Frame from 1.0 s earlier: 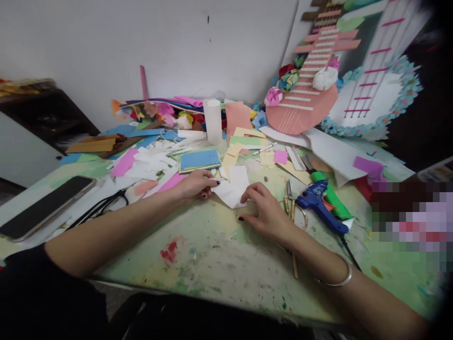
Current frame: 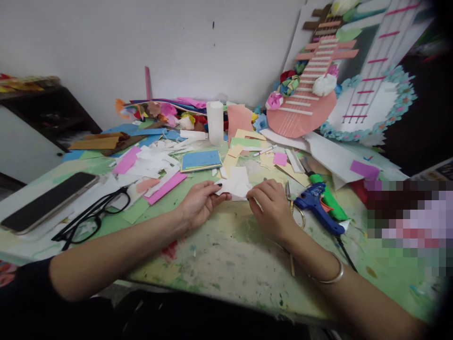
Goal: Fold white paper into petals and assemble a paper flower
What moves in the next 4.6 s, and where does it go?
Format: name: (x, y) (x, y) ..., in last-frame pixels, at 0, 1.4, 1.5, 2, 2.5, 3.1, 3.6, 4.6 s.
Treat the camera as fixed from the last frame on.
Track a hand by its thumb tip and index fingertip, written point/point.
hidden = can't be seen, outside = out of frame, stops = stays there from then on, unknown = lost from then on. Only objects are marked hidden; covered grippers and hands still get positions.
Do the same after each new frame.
folded white paper piece: (234, 189) (226, 202) stops
left hand: (221, 187)/(219, 185) (213, 211)/(213, 212) (212, 210)/(214, 212) (210, 204)/(212, 208) stops
right hand: (253, 195)/(248, 201) (248, 207)/(240, 200) stops

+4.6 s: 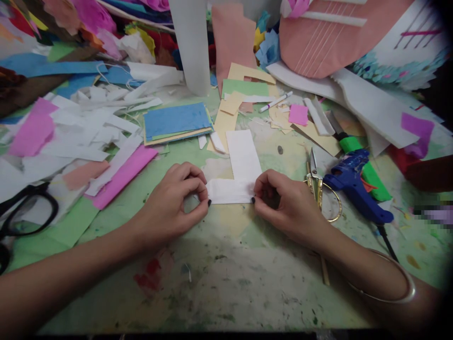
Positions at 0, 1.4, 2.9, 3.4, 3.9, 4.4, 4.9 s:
left hand: (205, 199)/(203, 203) (216, 223)/(217, 219) (238, 245)/(238, 202) (251, 254)/(238, 202) (230, 246)/(208, 207) (225, 230)/(198, 222) (248, 166)/(245, 164)
right hand: (260, 199)/(259, 197) (257, 206)/(244, 209) (273, 208)/(258, 211) (271, 209)/(263, 215) (275, 210)/(264, 216) (279, 215)/(270, 219) (291, 190)/(269, 187)

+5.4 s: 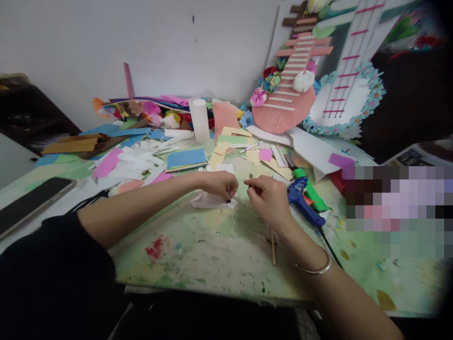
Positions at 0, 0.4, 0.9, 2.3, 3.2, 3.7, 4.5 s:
left hand: (226, 199)/(229, 199) (227, 198)/(229, 198) (228, 198)/(230, 197) (200, 209)/(204, 206) (204, 214)/(207, 212) (202, 206)/(205, 208) (202, 204)/(202, 207)
right hand: (253, 188)/(243, 184) (253, 187)/(243, 183) (251, 188)/(241, 185) (238, 202)/(233, 205) (240, 202)/(234, 204) stops

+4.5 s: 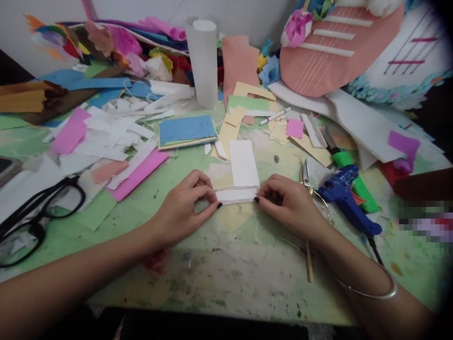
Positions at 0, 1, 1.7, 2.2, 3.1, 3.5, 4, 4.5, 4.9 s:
left hand: (214, 200)/(214, 204) (216, 200)/(213, 204) (209, 199)/(216, 202) (223, 209)/(240, 203) (209, 212)/(225, 205) (202, 210)/(217, 209) (203, 215)/(216, 209) (212, 206)/(220, 209) (217, 211)/(224, 208)
right hand: (262, 198)/(261, 202) (262, 199)/(261, 203) (263, 200)/(249, 201) (261, 203)/(248, 210) (264, 201)/(252, 205) (270, 200)/(255, 204) (274, 201)/(261, 207) (270, 197)/(258, 205) (267, 201)/(255, 200)

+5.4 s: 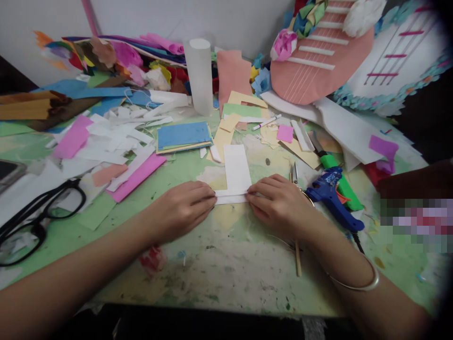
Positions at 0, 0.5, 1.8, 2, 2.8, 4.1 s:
left hand: (211, 208)/(218, 205) (219, 211)/(219, 207) (211, 190)/(208, 193) (211, 191)/(212, 191) (209, 197)/(218, 187) (224, 192)/(216, 193)
right hand: (253, 201)/(247, 206) (252, 200)/(250, 205) (251, 189)/(253, 190) (253, 188)/(250, 187) (252, 195)/(246, 191) (250, 191)/(252, 187)

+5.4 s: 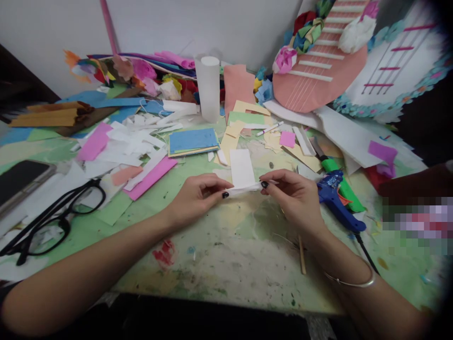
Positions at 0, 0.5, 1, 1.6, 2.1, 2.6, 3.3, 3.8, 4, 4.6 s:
folded white paper piece: (244, 190) (253, 196) (251, 198) (248, 200) (249, 196) (244, 186) (237, 189) (239, 189) (239, 196) (238, 204)
left hand: (229, 193)/(234, 190) (243, 214)/(242, 210) (240, 219)/(256, 200) (234, 208)/(244, 208) (237, 208)/(246, 205) (229, 187)/(224, 175) (224, 183)/(220, 176) (229, 189)/(231, 179) (233, 201)/(234, 197) (232, 206)/(233, 208)
right hand: (264, 185)/(262, 180) (263, 181)/(270, 172) (264, 181)/(269, 170) (256, 193)/(258, 188) (255, 192)/(254, 180) (263, 186)/(270, 185) (265, 194)/(258, 196) (256, 195)/(254, 196) (255, 200)/(251, 200) (249, 205)/(242, 207)

